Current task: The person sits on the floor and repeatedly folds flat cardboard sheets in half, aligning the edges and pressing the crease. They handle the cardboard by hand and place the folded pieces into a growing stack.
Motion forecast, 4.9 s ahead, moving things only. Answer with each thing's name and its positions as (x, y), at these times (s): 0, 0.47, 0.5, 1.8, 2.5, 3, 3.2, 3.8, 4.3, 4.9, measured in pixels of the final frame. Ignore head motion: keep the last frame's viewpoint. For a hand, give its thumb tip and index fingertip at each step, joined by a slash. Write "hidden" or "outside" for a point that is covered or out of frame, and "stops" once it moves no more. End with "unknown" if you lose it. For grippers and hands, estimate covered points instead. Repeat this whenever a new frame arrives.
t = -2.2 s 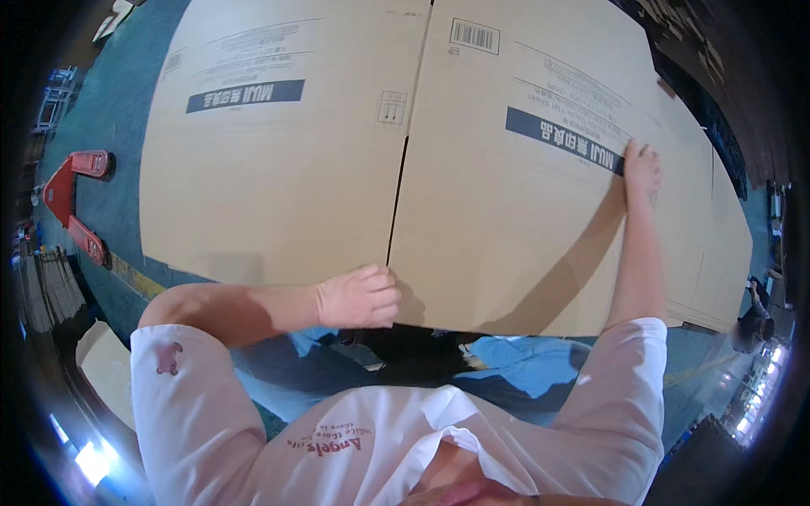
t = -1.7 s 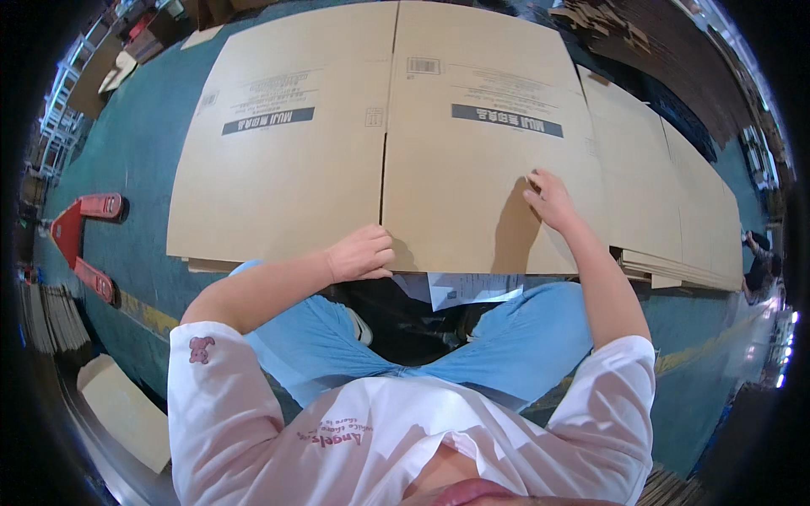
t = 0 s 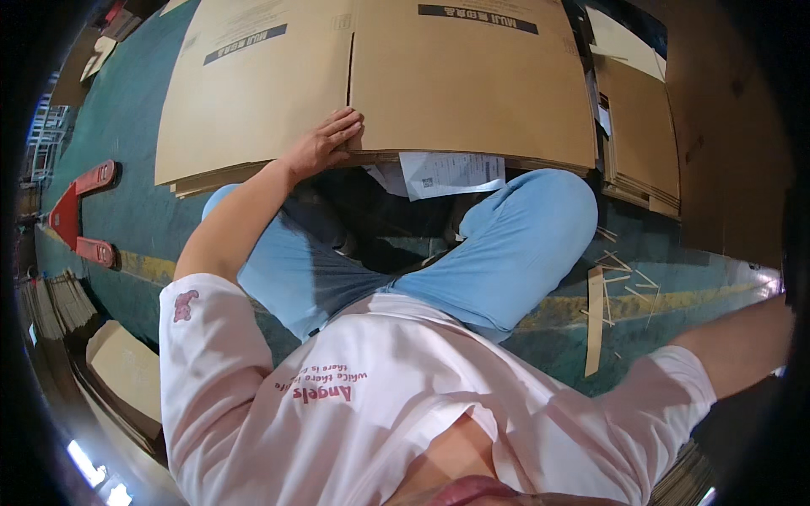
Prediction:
MUJI printed cardboard sheet: (721, 126) (720, 179) (708, 181) outside (448, 69) (420, 55) (419, 56) (419, 45) (433, 31) (350, 44)
left hand: (344, 154)/(361, 123) (322, 156)/(345, 126) (323, 155)/(346, 125) (330, 148)/(349, 118) (330, 143)/(340, 115) (345, 165)/(355, 136) (345, 182)/(356, 145) (333, 145)/(342, 120) (337, 146)/(343, 124) (338, 146)/(343, 128)

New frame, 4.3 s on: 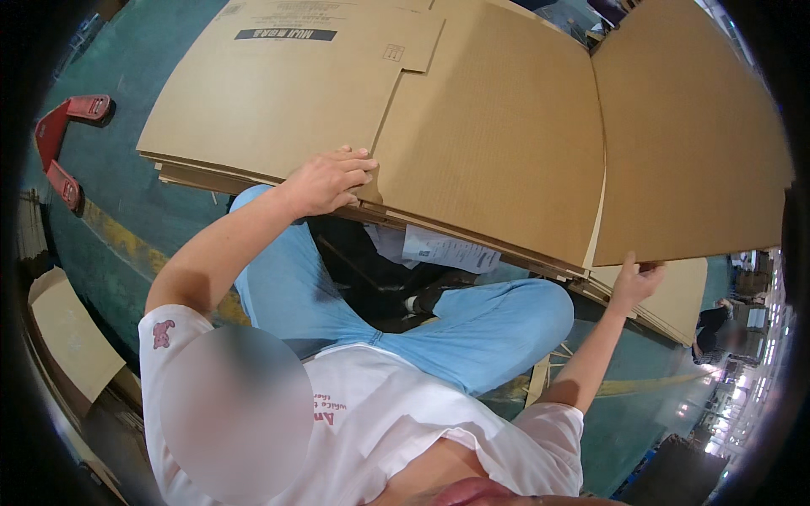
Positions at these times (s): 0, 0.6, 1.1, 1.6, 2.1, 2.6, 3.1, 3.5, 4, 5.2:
MUJI printed cardboard sheet: (487, 120) (398, 93) (390, 79) (394, 79) (398, 86) (449, 96) stops
MUJI printed cardboard sheet: (677, 291) (677, 291) (677, 291) (677, 291) (677, 291) (646, 228) (651, 240) (731, 298) (722, 286) (682, 266)
left hand: (351, 198)/(364, 178) (352, 198)/(363, 183) (349, 200)/(375, 163) (353, 212)/(371, 176) (357, 216)/(377, 184) (328, 207)/(344, 170) (320, 198)/(335, 160) (373, 193)/(410, 167) (597, 377)/(616, 303) (598, 314)/(622, 290)
right hand: (635, 249)/(656, 249) (410, 193)/(406, 173) (511, 159)/(519, 144) (613, 139)/(605, 146) (605, 146)/(607, 158) (594, 252)/(597, 261) (606, 271)/(602, 274) (693, 233)/(690, 228) unknown

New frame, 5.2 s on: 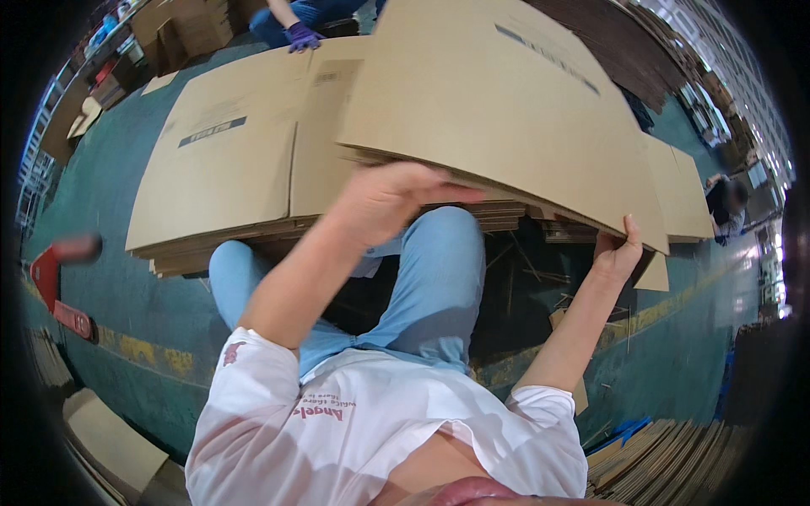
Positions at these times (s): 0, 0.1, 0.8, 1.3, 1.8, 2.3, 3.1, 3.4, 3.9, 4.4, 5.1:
MUJI printed cardboard sheet: (519, 108) (445, 99) (392, 153) (371, 131) (383, 129) (335, 131) (311, 133) (310, 132) (314, 136) (315, 137) (332, 127)
MUJI printed cardboard sheet: (677, 190) (677, 190) (677, 190) (677, 190) (677, 190) (677, 190) (677, 190) (677, 190) (677, 190) (677, 190) (571, 146)
left hand: (435, 177)/(463, 155) (312, 170)/(348, 140) (142, 244)/(136, 244) (298, 224)/(302, 212) (299, 219)/(301, 210) (307, 221)/(308, 212) (309, 223)/(309, 204) (305, 227)/(310, 198) (308, 236)/(311, 212) (312, 239)/(316, 216) (296, 238)/(301, 213)
right hand: (623, 216)/(625, 206) (609, 199)/(612, 188) (267, 266)/(259, 252) (568, 214)/(556, 221) (581, 178)/(587, 179) (441, 108)/(435, 74) (361, 211)/(350, 196) (414, 162)/(411, 146) (516, 94)/(515, 105) (514, 92)/(528, 104) (539, 191)/(545, 197)

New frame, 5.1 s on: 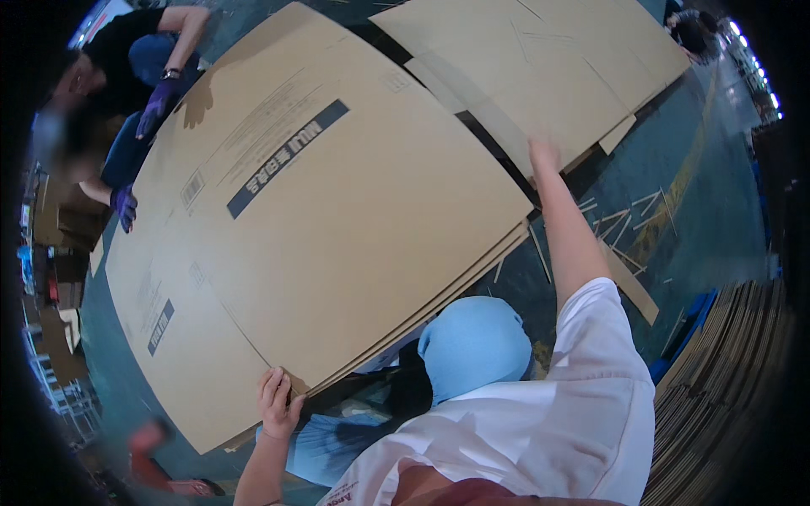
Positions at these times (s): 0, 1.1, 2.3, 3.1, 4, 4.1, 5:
MUJI printed cardboard sheet: (544, 70) (781, 193) (557, 27) (207, 386) (283, 244) (277, 246) (201, 325)
left hand: (303, 396)/(288, 377) (393, 305)/(382, 273) (406, 317)/(388, 295) (258, 421)/(248, 416) (290, 398)/(279, 388) stops

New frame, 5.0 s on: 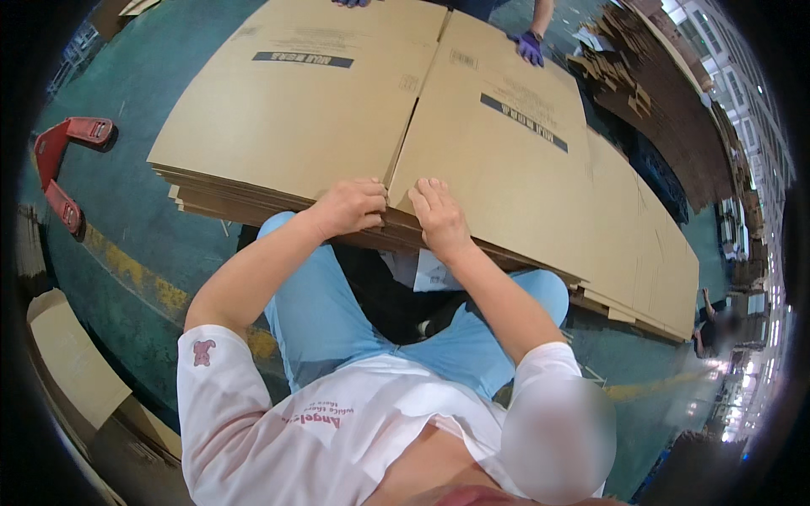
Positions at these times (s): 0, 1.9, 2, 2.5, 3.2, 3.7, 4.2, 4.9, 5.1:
MUJI printed cardboard sheet: (411, 108) (424, 152) (417, 146) (398, 129) (428, 103) stops
MUJI printed cardboard sheet: (639, 234) (639, 234) (639, 234) (639, 234) (615, 251) (664, 239) (647, 258) (621, 284) (605, 286)
left hand: (379, 221)/(379, 210) (198, 58)/(182, 67) (212, 63)/(201, 64) (372, 227)/(393, 176) (341, 206)/(372, 172) (351, 201)/(379, 168) (607, 369)/(627, 300) (579, 363)/(605, 308) (584, 310)/(578, 286)
right hand: (423, 209)/(418, 190) (608, 163)/(616, 178) (594, 152)/(602, 165) (532, 167)/(545, 154) (582, 278)/(579, 281) (664, 247)/(661, 246) unknown

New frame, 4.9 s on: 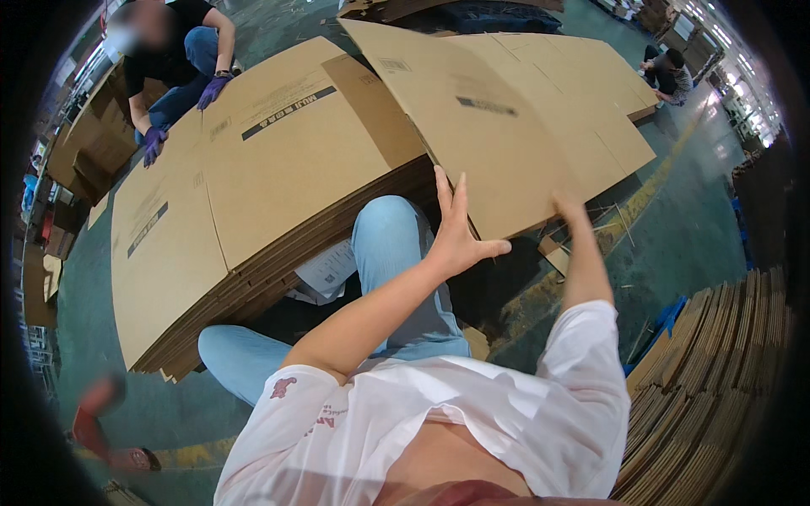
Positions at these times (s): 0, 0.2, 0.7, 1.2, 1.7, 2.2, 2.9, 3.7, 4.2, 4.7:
MUJI printed cardboard sheet: (506, 126) (496, 142) (483, 127) (275, 120) (303, 150) (255, 176) (268, 166) (192, 208) (183, 191) (229, 192)
left hand: (499, 234)/(458, 167) (453, 188)/(436, 175) (397, 180)/(398, 144) (98, 329)/(90, 277) (102, 359)/(98, 346) (246, 284)/(245, 255) (234, 282)/(233, 274) (239, 279)/(234, 274) (237, 288)/(228, 254) (115, 290)/(119, 296)
right hand: (557, 192)/(565, 191) (532, 202)/(539, 205) (566, 194)/(548, 184) (404, 194)/(392, 181) (213, 301)/(205, 304) (316, 232)/(313, 225) (487, 89)/(493, 82) (249, 257)/(235, 248) (345, 104)/(347, 97) (396, 51)/(400, 63)

